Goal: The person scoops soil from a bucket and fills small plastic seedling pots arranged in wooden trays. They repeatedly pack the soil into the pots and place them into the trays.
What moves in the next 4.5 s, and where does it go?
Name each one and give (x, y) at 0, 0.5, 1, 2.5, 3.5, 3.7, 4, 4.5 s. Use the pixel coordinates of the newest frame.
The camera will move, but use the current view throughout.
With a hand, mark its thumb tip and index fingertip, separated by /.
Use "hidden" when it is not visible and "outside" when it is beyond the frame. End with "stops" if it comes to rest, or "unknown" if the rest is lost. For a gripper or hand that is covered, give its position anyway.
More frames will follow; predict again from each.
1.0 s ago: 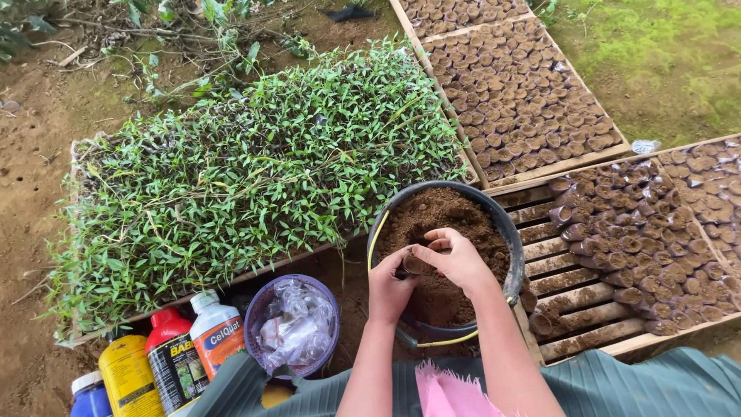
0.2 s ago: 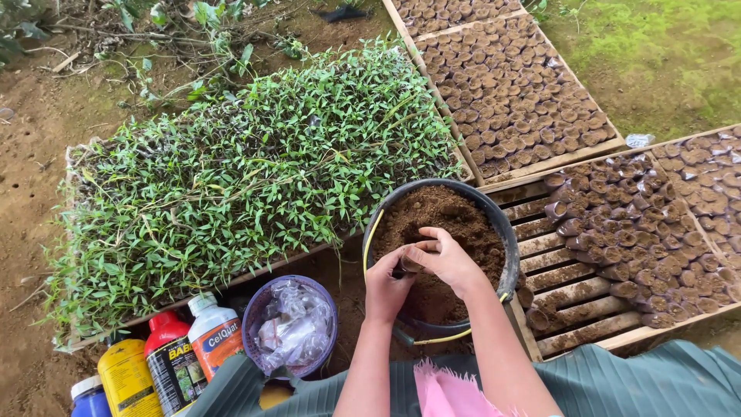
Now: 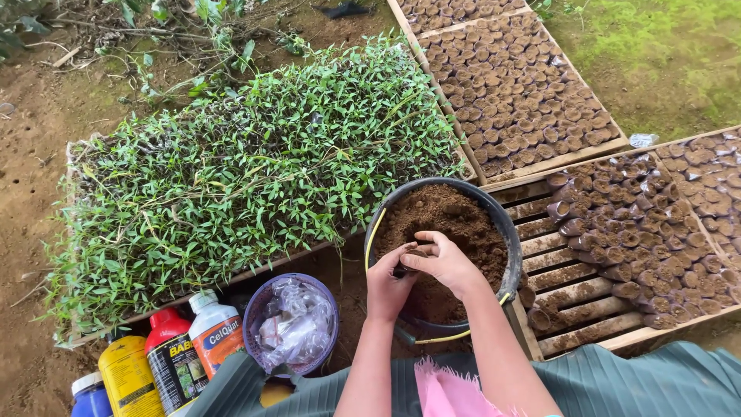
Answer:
left hand: (418, 264)/(417, 245) (418, 263)/(416, 246) (417, 265)/(416, 246) (419, 265)/(415, 247) (417, 262)/(411, 245) (414, 261)/(407, 233) stops

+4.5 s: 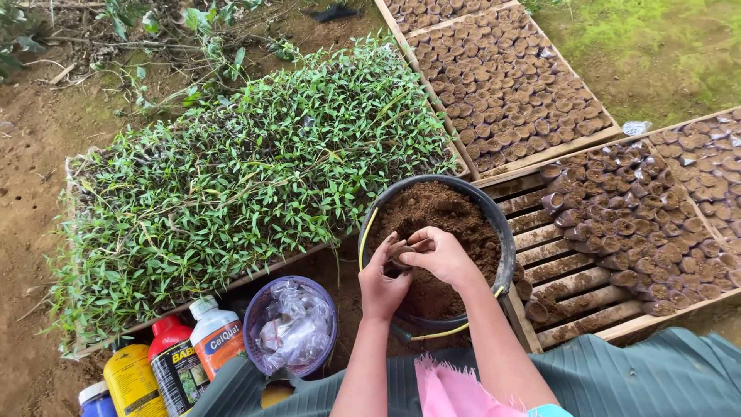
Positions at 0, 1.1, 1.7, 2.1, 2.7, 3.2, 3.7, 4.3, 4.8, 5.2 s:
left hand: (410, 262)/(394, 231) (414, 266)/(410, 243) (416, 268)/(409, 246) (421, 273)/(415, 249) (419, 273)/(412, 248) (418, 269)/(414, 247) (415, 267)/(412, 248) (411, 255)/(404, 239) (415, 263)/(409, 241) (416, 266)/(410, 242)
right hand: (402, 258)/(409, 239) (409, 249)/(419, 248) (402, 263)/(414, 254) (411, 268)/(415, 254) (414, 261)/(413, 250) (415, 264)/(415, 247) (404, 253)/(412, 244) (428, 247)/(422, 248) (430, 259)/(423, 250) (426, 235)/(424, 225)

